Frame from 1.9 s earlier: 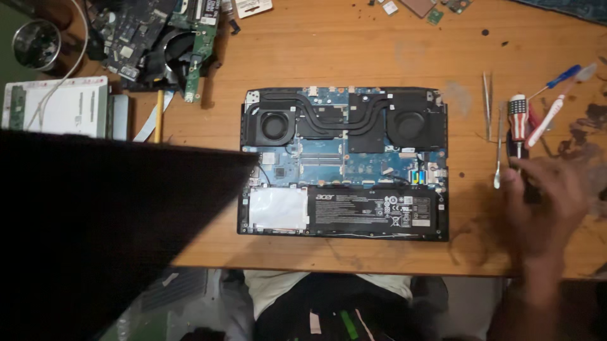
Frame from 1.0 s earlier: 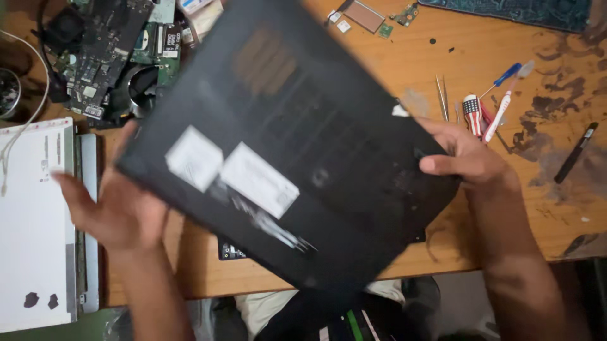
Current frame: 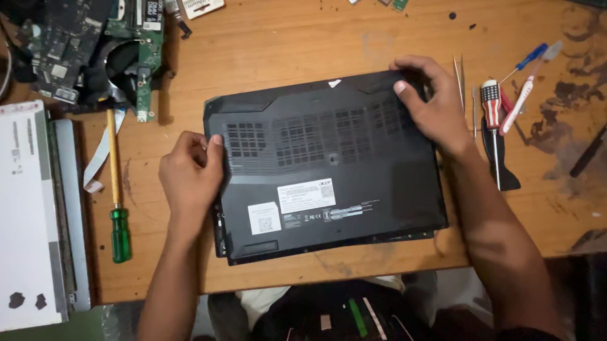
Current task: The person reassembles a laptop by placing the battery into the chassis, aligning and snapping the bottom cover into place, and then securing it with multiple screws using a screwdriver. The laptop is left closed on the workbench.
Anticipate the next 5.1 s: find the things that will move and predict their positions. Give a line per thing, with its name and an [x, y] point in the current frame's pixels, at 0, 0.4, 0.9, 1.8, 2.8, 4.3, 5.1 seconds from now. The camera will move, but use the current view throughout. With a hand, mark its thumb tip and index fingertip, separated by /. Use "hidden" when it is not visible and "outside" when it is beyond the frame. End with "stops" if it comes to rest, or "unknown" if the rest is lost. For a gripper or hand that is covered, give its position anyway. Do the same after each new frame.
left hand: [216, 136]/[207, 147] [213, 131]/[203, 146] [231, 138]/[200, 138] [243, 146]/[215, 122] [220, 151]/[203, 149] [298, 74]/[268, 77] [281, 63]/[266, 78]
right hand: [397, 84]/[399, 61] [393, 92]/[393, 83] [381, 99]/[395, 76] [378, 94]/[391, 76] [350, 83]/[387, 76] [371, 54]/[386, 69] [324, 59]/[349, 77]

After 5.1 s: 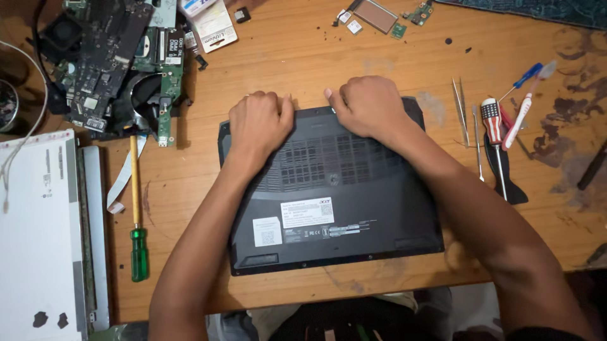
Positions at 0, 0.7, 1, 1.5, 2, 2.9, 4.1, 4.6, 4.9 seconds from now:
left hand: [288, 96]/[275, 109] [274, 100]/[253, 95] [244, 152]/[219, 150] [233, 178]/[217, 167] [230, 190]/[215, 190] [335, 209]/[331, 144] [375, 221]/[381, 142] stops
right hand: [327, 92]/[350, 107] [419, 112]/[433, 124] [422, 128]/[434, 147] [418, 146]/[430, 150] [414, 162]/[432, 169] [404, 129]/[423, 135] [426, 226]/[446, 213] [372, 266]/[382, 240] [366, 264]/[379, 246]

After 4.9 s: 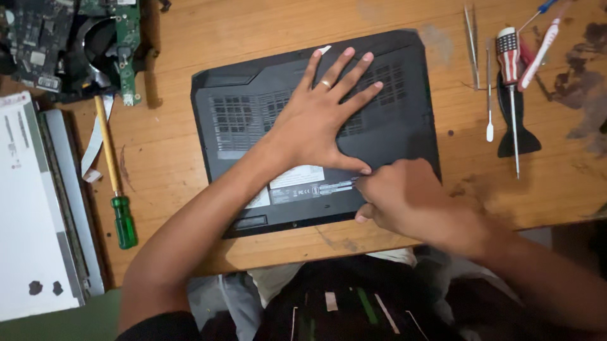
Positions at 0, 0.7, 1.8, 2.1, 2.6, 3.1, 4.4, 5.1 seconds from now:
flag-patterned screwdriver: [511, 79] [511, 79] [511, 79] [511, 79] [513, 72] outside outside outside
left hand: [366, 175]/[376, 85] [328, 96]/[335, 91] [269, 154]/[224, 109] [264, 151]/[227, 110] [352, 99]/[333, 43] [421, 33]/[404, 25] [431, 78]/[431, 12] [426, 22]/[426, 2]
right hand: [359, 217]/[373, 198] [276, 245]/[254, 227] [376, 153]/[393, 95] [390, 141]/[405, 99] [516, 106]/[527, 115] [570, 35]/[564, 31] outside outside

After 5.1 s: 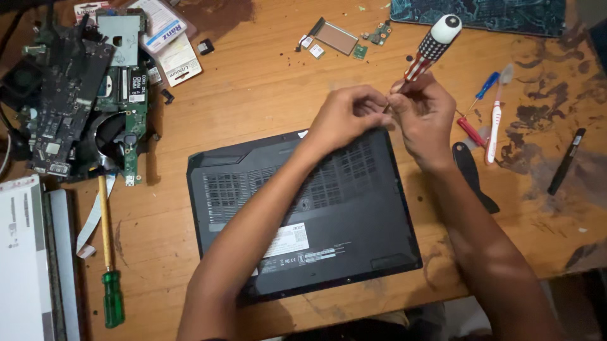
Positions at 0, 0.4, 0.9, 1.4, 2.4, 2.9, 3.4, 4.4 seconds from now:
flag-patterned screwdriver: [417, 68] [443, 63] [429, 63] [433, 61] [428, 61] [445, 64] [442, 56] [424, 59]
left hand: [386, 119]/[383, 105] [393, 107]/[398, 97] [395, 106]/[395, 96] [394, 104]/[395, 96] [398, 107]/[398, 90] [393, 105]/[394, 96] [394, 101]/[402, 93] [399, 106]/[399, 91]
right hand: [392, 95]/[400, 93] [402, 93]/[412, 76] [400, 91]/[407, 73] [401, 93]/[407, 81] [408, 82]/[409, 72] [399, 89]/[413, 79] [409, 87]/[415, 72] [401, 79]/[419, 52]

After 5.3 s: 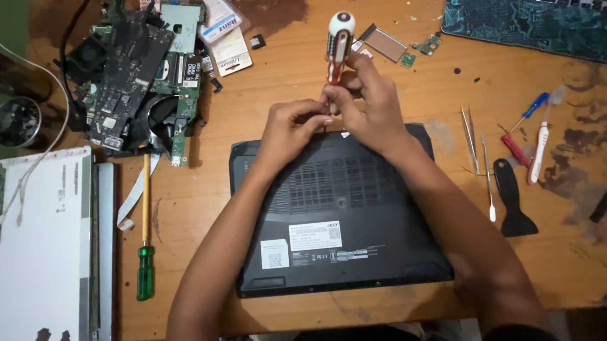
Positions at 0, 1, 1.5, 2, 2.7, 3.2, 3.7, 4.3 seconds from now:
flag-patterned screwdriver: [336, 66] [323, 78] [324, 80] [335, 79] [323, 74] [319, 86] [271, 74] [184, 105]
left hand: [329, 117]/[328, 109] [321, 124]/[326, 118] [325, 128]/[327, 117] [323, 126]/[323, 116] [321, 124]/[331, 115] [317, 126]/[330, 125] [267, 131]/[266, 119] [225, 150]/[234, 146]
right hand: [329, 87]/[334, 56] [323, 102]/[320, 65] [320, 105]/[330, 48] [319, 107]/[324, 61] [323, 103]/[319, 83] [326, 102]/[319, 93] [270, 103]/[269, 89] [208, 133]/[199, 122]

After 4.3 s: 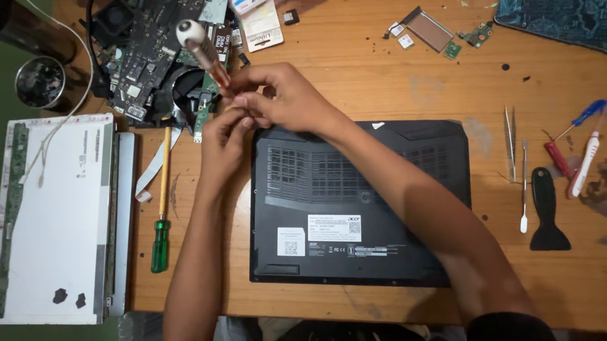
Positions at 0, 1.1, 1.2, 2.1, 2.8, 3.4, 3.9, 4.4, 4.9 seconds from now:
flag-patterned screwdriver: [214, 70] [220, 86] [212, 86] [210, 82] [201, 158] [200, 172] [206, 170] [204, 167] [207, 199]
left hand: [252, 122]/[261, 119] [253, 117]/[251, 117] [249, 117]/[253, 112] [246, 126]/[251, 123] [240, 186]/[235, 178] [236, 186]/[240, 187] [232, 184]/[225, 176] [230, 183]/[232, 180] [229, 212]/[238, 216]
right hand: [238, 103]/[229, 90] [228, 118]/[224, 100] [230, 115]/[220, 104] [234, 108]/[227, 102] [222, 185]/[222, 166] [225, 193]/[211, 176] [227, 193]/[225, 173] [222, 189]/[209, 171] [227, 219]/[226, 211]

